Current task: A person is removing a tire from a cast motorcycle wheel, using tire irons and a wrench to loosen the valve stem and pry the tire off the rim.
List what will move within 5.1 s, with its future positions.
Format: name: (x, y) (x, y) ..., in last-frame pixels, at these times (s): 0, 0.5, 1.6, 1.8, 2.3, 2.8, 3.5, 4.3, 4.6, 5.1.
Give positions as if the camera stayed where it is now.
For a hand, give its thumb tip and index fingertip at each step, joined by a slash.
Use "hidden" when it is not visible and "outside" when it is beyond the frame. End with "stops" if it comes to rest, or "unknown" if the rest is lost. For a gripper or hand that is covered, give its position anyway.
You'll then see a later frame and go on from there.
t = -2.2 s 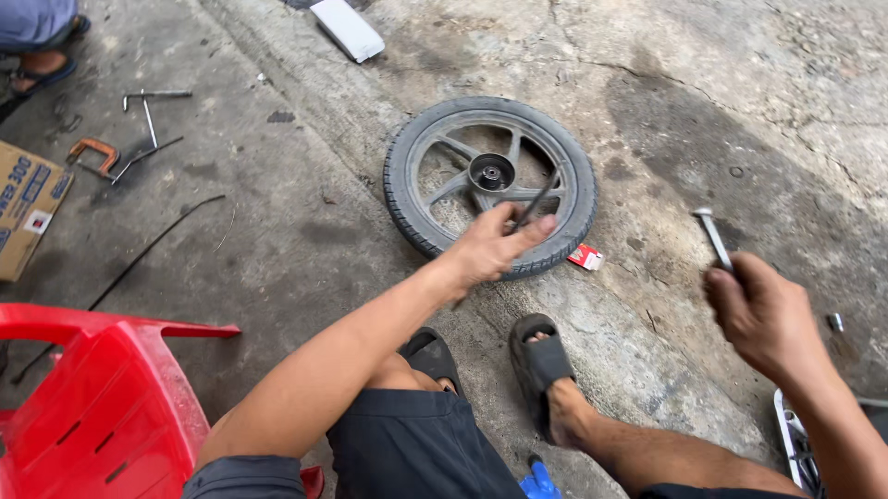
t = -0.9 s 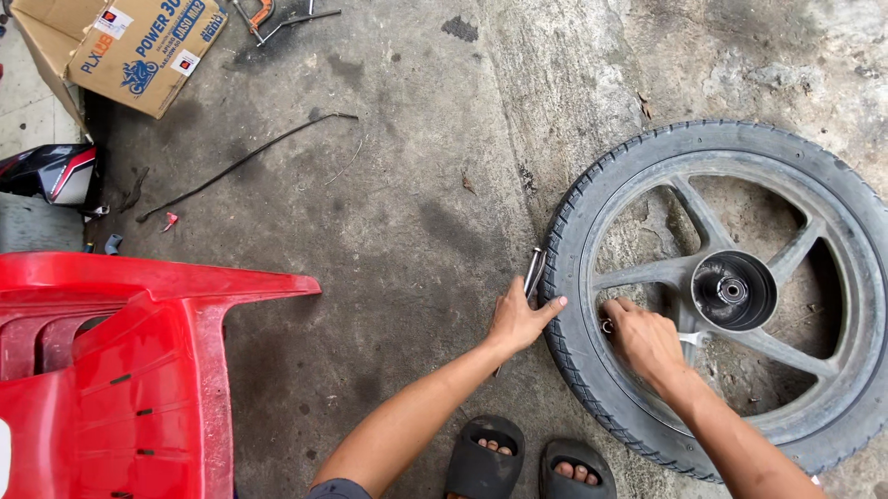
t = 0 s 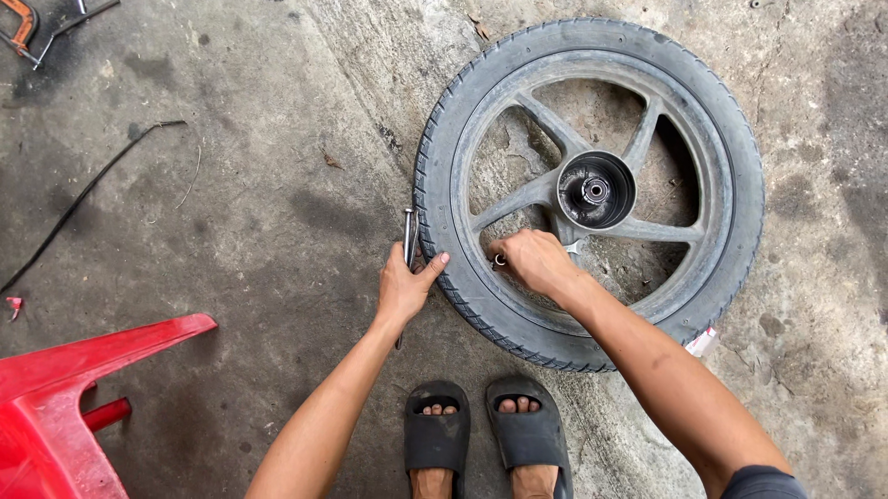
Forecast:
cast motorcycle wheel with tire: (591, 194) (589, 192) (592, 196) (593, 207) (587, 196) (584, 184) (576, 183) (584, 186) stops
silver combination wrench: (538, 254) (585, 243) (520, 290) (530, 297) (616, 311) (632, 277) (645, 297) (611, 303) (592, 290) (585, 293)
metal tire irons: (407, 263) (405, 265) (409, 285) (422, 313) (495, 328) (541, 300) (546, 297) (533, 284) stops
left hand: (445, 261)/(418, 263) (444, 262)/(418, 264) (447, 271)/(421, 276) (463, 295)/(409, 289) (525, 362)/(511, 331) (561, 345)/(561, 287) (554, 334)/(571, 308) (538, 308)/(543, 299) stops
right hand: (506, 266)/(506, 274) (541, 253)/(539, 263) (524, 304)/(508, 289) (551, 316)/(523, 292) (607, 324)/(602, 327) (634, 279)/(632, 273) (665, 292)/(671, 289) (561, 312)/(578, 310) (562, 308)/(571, 308) (565, 312)/(565, 309)

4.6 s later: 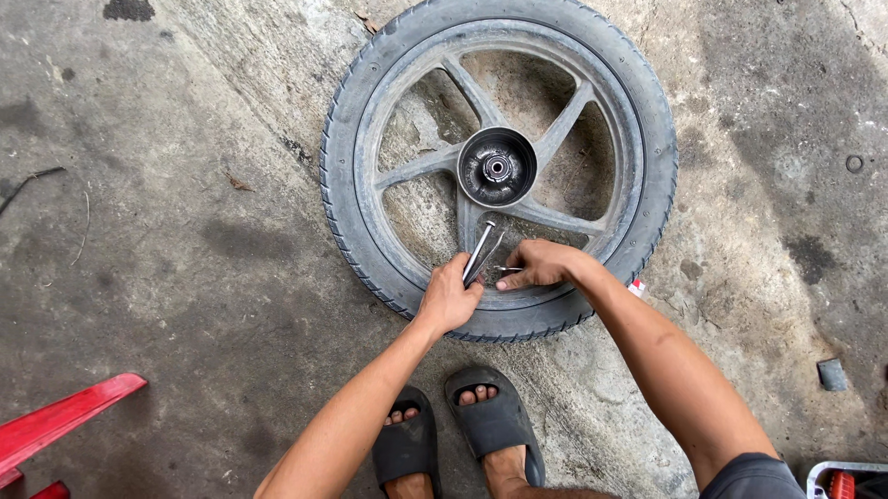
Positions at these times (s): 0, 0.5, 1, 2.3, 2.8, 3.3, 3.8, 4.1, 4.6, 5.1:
cast motorcycle wheel with tire: (497, 168) (499, 168) (498, 169) (497, 170) (498, 169) (498, 167) (499, 167) (498, 167) (496, 168) (473, 189)
silver combination wrench: (527, 270) (522, 274) (522, 270) (550, 273) (535, 241) (516, 223) (522, 232) (523, 232) (520, 236) (533, 256)
metal tire irons: (466, 274) (466, 275) (465, 277) (469, 279) (467, 301) (462, 309) (461, 315) (461, 315) (460, 316) (484, 311)
left hand: (476, 294)/(480, 287) (476, 294)/(479, 285) (473, 292)/(479, 283) (475, 295)/(481, 286) (515, 350)/(481, 296) (484, 356)/(476, 318) (477, 356)/(472, 327) (478, 354)/(472, 327) (478, 356)/(471, 328) (496, 347)/(493, 312)
right hand: (502, 294)/(512, 292) (506, 296)/(506, 293) (507, 295)/(499, 288) (532, 276)/(520, 237) (526, 261)/(526, 281) (506, 255)/(510, 248) (508, 271)/(516, 259) (508, 272)/(517, 261) (509, 274)/(517, 265) (507, 260)/(521, 262)

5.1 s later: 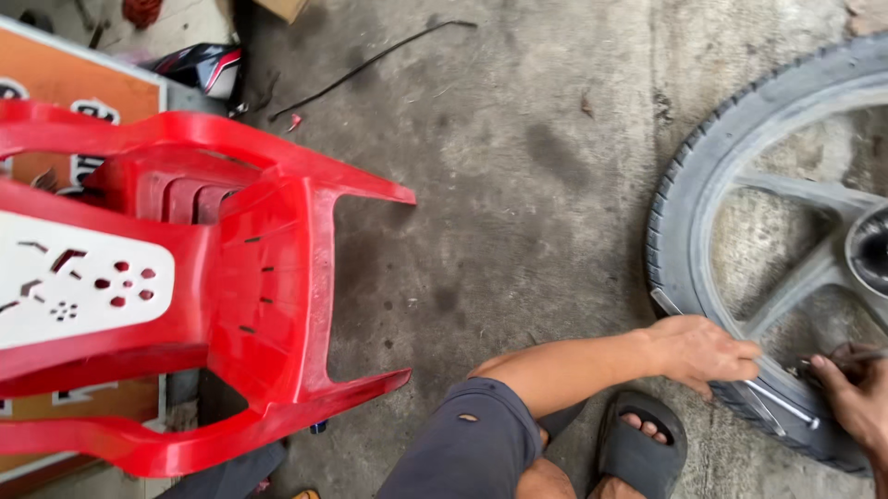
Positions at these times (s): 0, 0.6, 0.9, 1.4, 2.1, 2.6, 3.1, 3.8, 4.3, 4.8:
cast motorcycle wheel with tire: (849, 249) outside outside outside stops
silver combination wrench: (846, 365) (852, 341) (857, 334) (863, 334) stops
metal tire irons: (733, 366) (706, 353) stops
left hand: (711, 405)/(745, 375) (689, 400)/(712, 373) stops

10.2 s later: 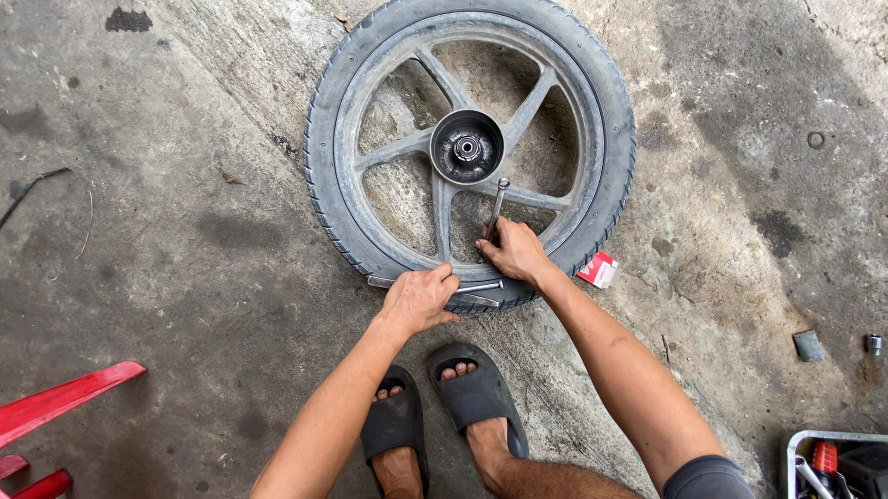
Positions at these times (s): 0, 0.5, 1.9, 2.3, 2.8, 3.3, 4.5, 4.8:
cast motorcycle wheel with tire: (469, 151) (470, 151) (473, 133) stops
silver combination wrench: (495, 213) (495, 213) (490, 198) stops
metal tire irons: (436, 287) (435, 288) (409, 252) stops
left hand: (455, 330)/(447, 299) (454, 329)/(446, 298) (415, 293)/(444, 244) (415, 294)/(442, 246) (417, 296)/(443, 246) (417, 296)/(443, 246) (419, 296)/(447, 264) (419, 296)/(448, 264)
right hand: (482, 249)/(489, 244) (483, 249)/(487, 243) (468, 230)/(474, 224) stops

